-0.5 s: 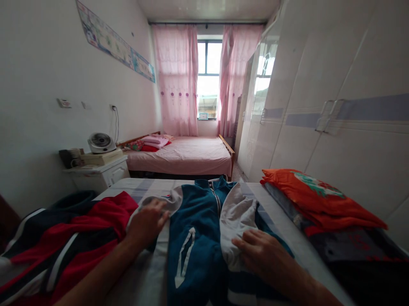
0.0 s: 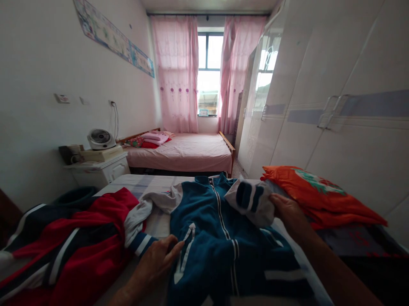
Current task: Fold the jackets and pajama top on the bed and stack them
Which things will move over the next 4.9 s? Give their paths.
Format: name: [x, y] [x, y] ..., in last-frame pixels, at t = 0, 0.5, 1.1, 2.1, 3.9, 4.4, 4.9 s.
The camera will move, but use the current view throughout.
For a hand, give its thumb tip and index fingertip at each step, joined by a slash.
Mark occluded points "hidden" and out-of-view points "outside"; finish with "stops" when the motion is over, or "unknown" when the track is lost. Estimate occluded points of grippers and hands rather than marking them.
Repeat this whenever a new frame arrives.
teal and gray jacket: [220, 234] [219, 238] [218, 248] [213, 213] [219, 227] stops
left hand: [183, 242]/[180, 253] [184, 256]/[179, 250] [161, 275]/[167, 251] [226, 226]/[225, 209] [215, 210]/[216, 202] [214, 210]/[219, 205] [221, 233]/[213, 234]
right hand: [270, 196]/[266, 200] [275, 243]/[269, 237] [296, 283]/[288, 257] [261, 199]/[264, 199] [260, 211]/[253, 203] [261, 211]/[261, 213] [265, 215]/[261, 215]

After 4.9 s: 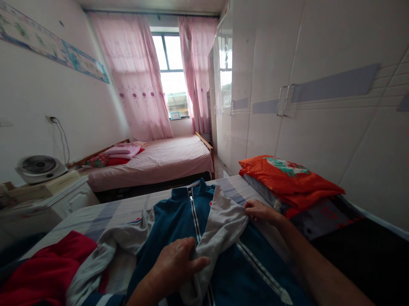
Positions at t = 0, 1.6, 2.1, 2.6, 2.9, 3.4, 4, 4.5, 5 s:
teal and gray jacket: [201, 242] [195, 243] [194, 242] [191, 249] [188, 250] [189, 263] [195, 254] [200, 249] [198, 248]
right hand: [248, 213]/[244, 213] [224, 186]/[224, 186] [220, 186]/[223, 185] [213, 210]/[212, 200] [209, 229]/[204, 218] [217, 243]/[211, 235] outside/[221, 302] unknown

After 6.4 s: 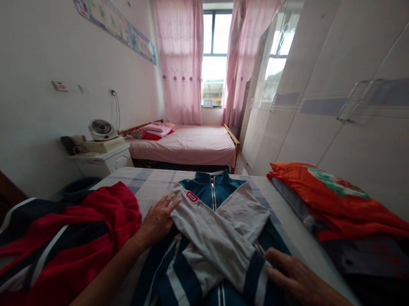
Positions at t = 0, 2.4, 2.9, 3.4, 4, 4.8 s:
teal and gray jacket: [214, 236] outside [217, 285] [220, 291] [217, 298] outside
left hand: [167, 219]/[180, 201] outside [174, 222]/[169, 228] [153, 231]/[150, 243] [157, 279]/[167, 253] [293, 288]/[297, 264]
right hand: [270, 269]/[272, 277] [318, 293]/[305, 279] [262, 219]/[265, 228] [256, 227]/[256, 213] [214, 264]/[218, 230] [352, 273]/[343, 244]

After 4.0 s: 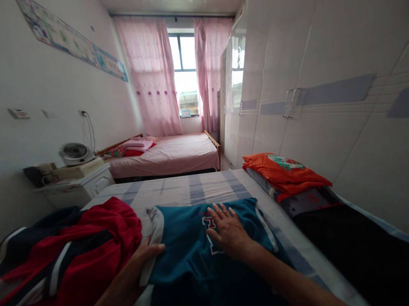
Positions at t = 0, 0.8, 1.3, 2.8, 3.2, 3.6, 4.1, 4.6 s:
teal and gray jacket: [211, 251] [254, 248] [250, 241] [370, 238] [347, 230] [322, 206] stops
red and navy jacket: [73, 253] [73, 253] [73, 253] [73, 253] [73, 253] [73, 253] [73, 253] [68, 263]
left hand: [166, 243]/[170, 232] [252, 222]/[254, 210] [256, 268]/[261, 247] [222, 219]/[224, 213] [223, 219]/[225, 214] [224, 220]/[226, 215] [191, 213]/[193, 204] [81, 246]/[51, 236]
right hand: [206, 233]/[207, 212] [285, 208]/[284, 196] [235, 214]/[231, 202] [398, 220]/[388, 221] [337, 197]/[326, 186] [232, 209]/[227, 209] [231, 212]/[228, 211] [231, 213]/[228, 211]

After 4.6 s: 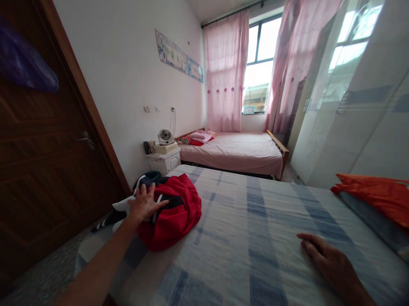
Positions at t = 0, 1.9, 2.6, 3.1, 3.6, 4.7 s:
red and navy jacket: [163, 208] [295, 265] [307, 290] [276, 274] [252, 222] [258, 227]
left hand: [168, 201]/[156, 187] [225, 216]/[229, 214] [223, 236]/[235, 216] [250, 208]/[252, 216] [220, 164]/[219, 166] [186, 183]/[188, 183]

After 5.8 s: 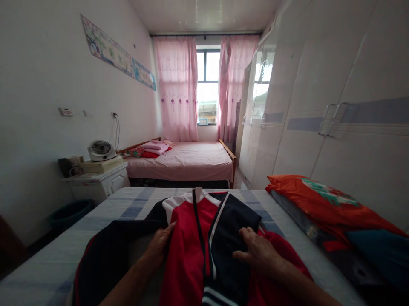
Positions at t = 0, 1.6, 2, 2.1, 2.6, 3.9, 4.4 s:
red and navy jacket: [201, 251] [202, 256] [211, 242] [212, 248] [215, 278] outside outside
left hand: [181, 223]/[183, 227] [164, 212]/[164, 217] [179, 181]/[176, 177] [184, 202]/[183, 195] unknown

